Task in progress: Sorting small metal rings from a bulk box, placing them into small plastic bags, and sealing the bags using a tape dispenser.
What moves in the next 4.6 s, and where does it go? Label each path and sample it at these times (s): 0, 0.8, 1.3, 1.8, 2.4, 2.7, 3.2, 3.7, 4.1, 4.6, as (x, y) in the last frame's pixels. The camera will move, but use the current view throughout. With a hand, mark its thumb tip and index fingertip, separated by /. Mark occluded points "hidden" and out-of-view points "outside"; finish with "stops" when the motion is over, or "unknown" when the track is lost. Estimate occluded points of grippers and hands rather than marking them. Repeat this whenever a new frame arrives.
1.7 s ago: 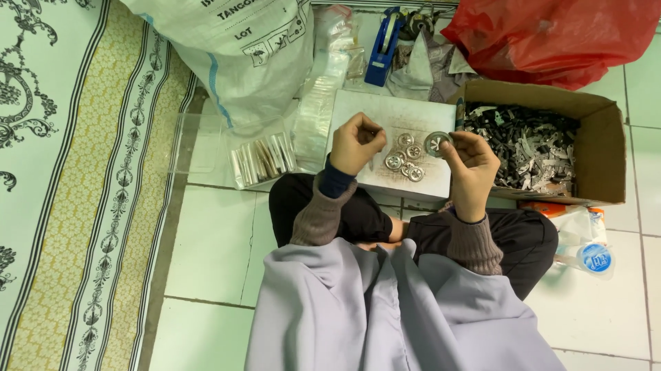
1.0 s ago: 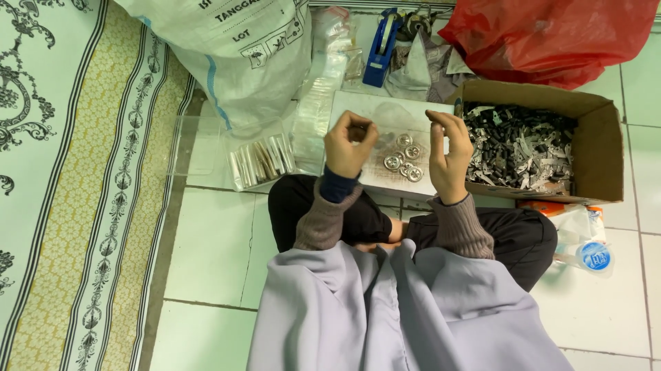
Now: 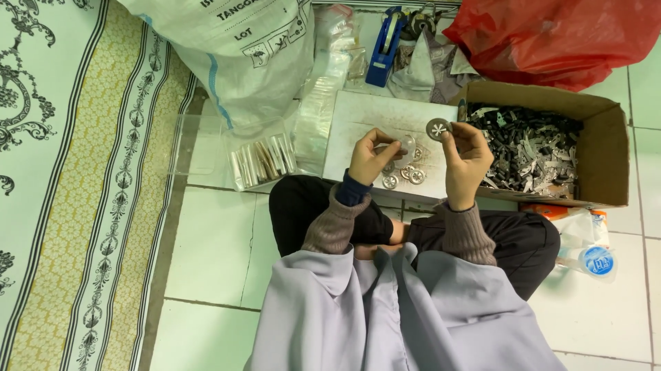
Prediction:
small clear plastic bag: (399, 153) (333, 135) (397, 151) (374, 144) (337, 126) (343, 140) (399, 157) (400, 148) (360, 140) (372, 144)
round metal ring: (389, 181) (388, 178) (411, 143) (377, 118) hidden hidden hidden hidden hidden hidden
round metal ring: (397, 160) (397, 160) (397, 160) (397, 160) (398, 164) (398, 166) (411, 162) hidden hidden hidden
left hand: (399, 143)/(394, 141) (342, 126)/(332, 127) (385, 146)/(380, 144) (364, 126)/(359, 125) (327, 122)/(321, 118) (331, 117)/(324, 117) (392, 146)/(387, 148) (394, 148)/(389, 150) (354, 123)/(348, 125) (376, 127)/(368, 128)
right hand: (444, 133)/(451, 123) (388, 190)/(381, 178) (414, 144)/(427, 130) (439, 120)/(434, 111) (377, 177)/(390, 148) (389, 194)/(385, 164) (409, 162)/(410, 153) (427, 149)/(430, 131) (401, 195)/(396, 175) (423, 168)/(421, 158)

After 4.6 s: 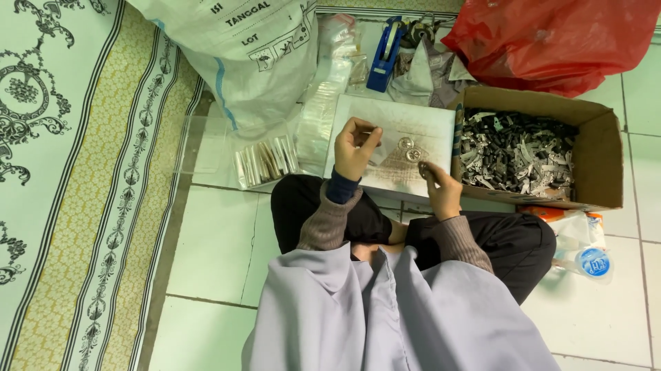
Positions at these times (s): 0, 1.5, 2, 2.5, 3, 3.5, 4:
small clear plastic bag: (378, 146) (358, 126) (356, 142) (374, 142) (401, 157) (397, 157) (378, 140)
round metal ring: (413, 155) (413, 155) (406, 160) (400, 187) (433, 152) (397, 154) hidden
round metal ring: (406, 143) (406, 143) (399, 155) (394, 184) stops
left hand: (381, 130)/(374, 131) (336, 110)/(334, 118) (337, 119)/(334, 124) (365, 129)/(362, 131) (393, 147)/(387, 147) (397, 150)/(393, 150) (366, 120)/(360, 120)
right hand: (427, 172)/(425, 162) (439, 130)/(453, 112) (385, 182)/(394, 161) (400, 194)/(393, 190) (438, 146)/(441, 136) (411, 136)/(405, 113) (403, 161)/(406, 143)

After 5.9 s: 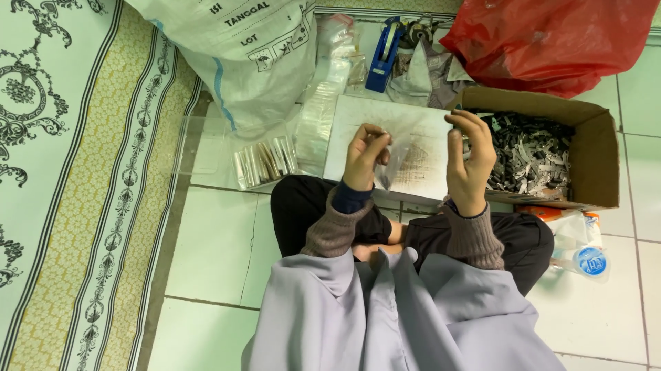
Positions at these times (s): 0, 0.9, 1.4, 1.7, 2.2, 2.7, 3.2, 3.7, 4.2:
small clear plastic bag: (399, 153) (388, 142) (393, 170) (396, 165) (399, 165) (398, 168) (395, 168) stops
left hand: (386, 137)/(382, 134) (386, 172)/(386, 163) (386, 170)/(385, 165) (391, 151)/(393, 144) (381, 145)/(387, 145) (383, 155)/(379, 155) (378, 149)/(380, 147) stops
right hand: (457, 128)/(448, 114) (405, 162)/(394, 159) (407, 168)/(404, 162) (419, 157)/(417, 150) (428, 148)/(429, 151) (422, 157)/(420, 150) (426, 147)/(424, 146) (416, 156)/(414, 152) (420, 153)/(414, 149)

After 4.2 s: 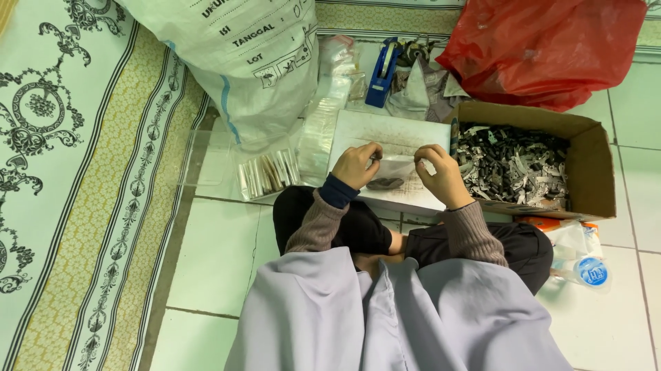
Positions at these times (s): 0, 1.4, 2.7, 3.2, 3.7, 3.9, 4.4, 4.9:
left hand: (376, 160)/(382, 155) (379, 173)/(385, 159) (374, 174)/(378, 170) (375, 174)/(381, 166) (370, 172)/(376, 170) (378, 179)/(379, 173) (375, 169)/(377, 163) (378, 176)/(378, 171)
right hand: (420, 160)/(414, 157) (413, 177)/(407, 169) (408, 181)/(405, 180) (404, 179)/(401, 169) (404, 181)/(398, 175) (399, 184)/(397, 174) (402, 174)/(401, 168) (398, 179)/(397, 173)

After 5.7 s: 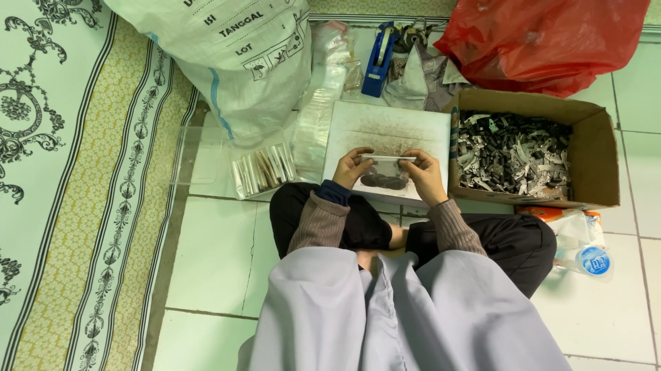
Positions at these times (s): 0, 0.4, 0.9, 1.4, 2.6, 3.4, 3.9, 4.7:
small clear plastic bag: (385, 172) (392, 186) (390, 179) (390, 176) (366, 169) stops
left hand: (373, 160)/(372, 150) (382, 160)/(383, 171) (371, 154)/(377, 163) (380, 165)/(380, 152) (355, 158)/(359, 157) (355, 154)/(358, 157) (357, 163)/(360, 167) (355, 159)/(358, 166)
right hand: (400, 163)/(402, 156) (417, 173)/(414, 170) (419, 167)/(412, 176) (418, 171)/(405, 173) (386, 151)/(374, 143) (391, 79)/(395, 77) (385, 77)/(386, 79) (384, 74)/(390, 77)

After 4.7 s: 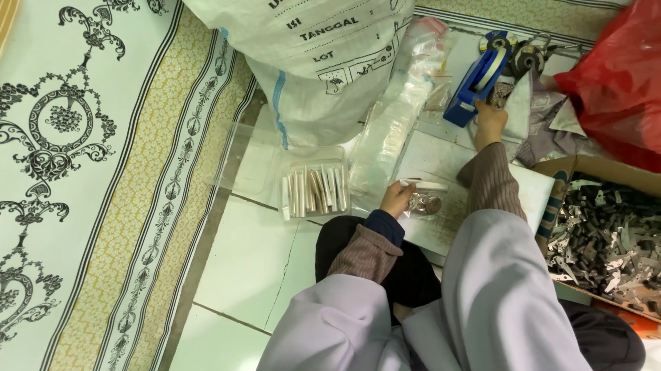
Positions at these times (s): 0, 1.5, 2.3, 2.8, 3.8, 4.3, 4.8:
small clear plastic bag: (423, 198) (428, 201) (428, 228) (444, 246) (464, 287) (464, 284) (462, 279)
strip of clear tape: hidden (457, 142) (427, 215) (441, 238) hidden hidden hidden
left hand: (414, 184)/(414, 191) (419, 188)/(418, 192) (417, 220)/(411, 243) (435, 246)/(447, 244) (462, 281)/(450, 288) (474, 292)/(462, 260) (471, 289)/(458, 253)
right hand: (477, 99)/(481, 104) (460, 138)/(464, 138) (434, 227)/(434, 219) (448, 245)/(451, 240) (467, 270)/(505, 232) (491, 278)/(518, 241) (506, 274)/(514, 250)

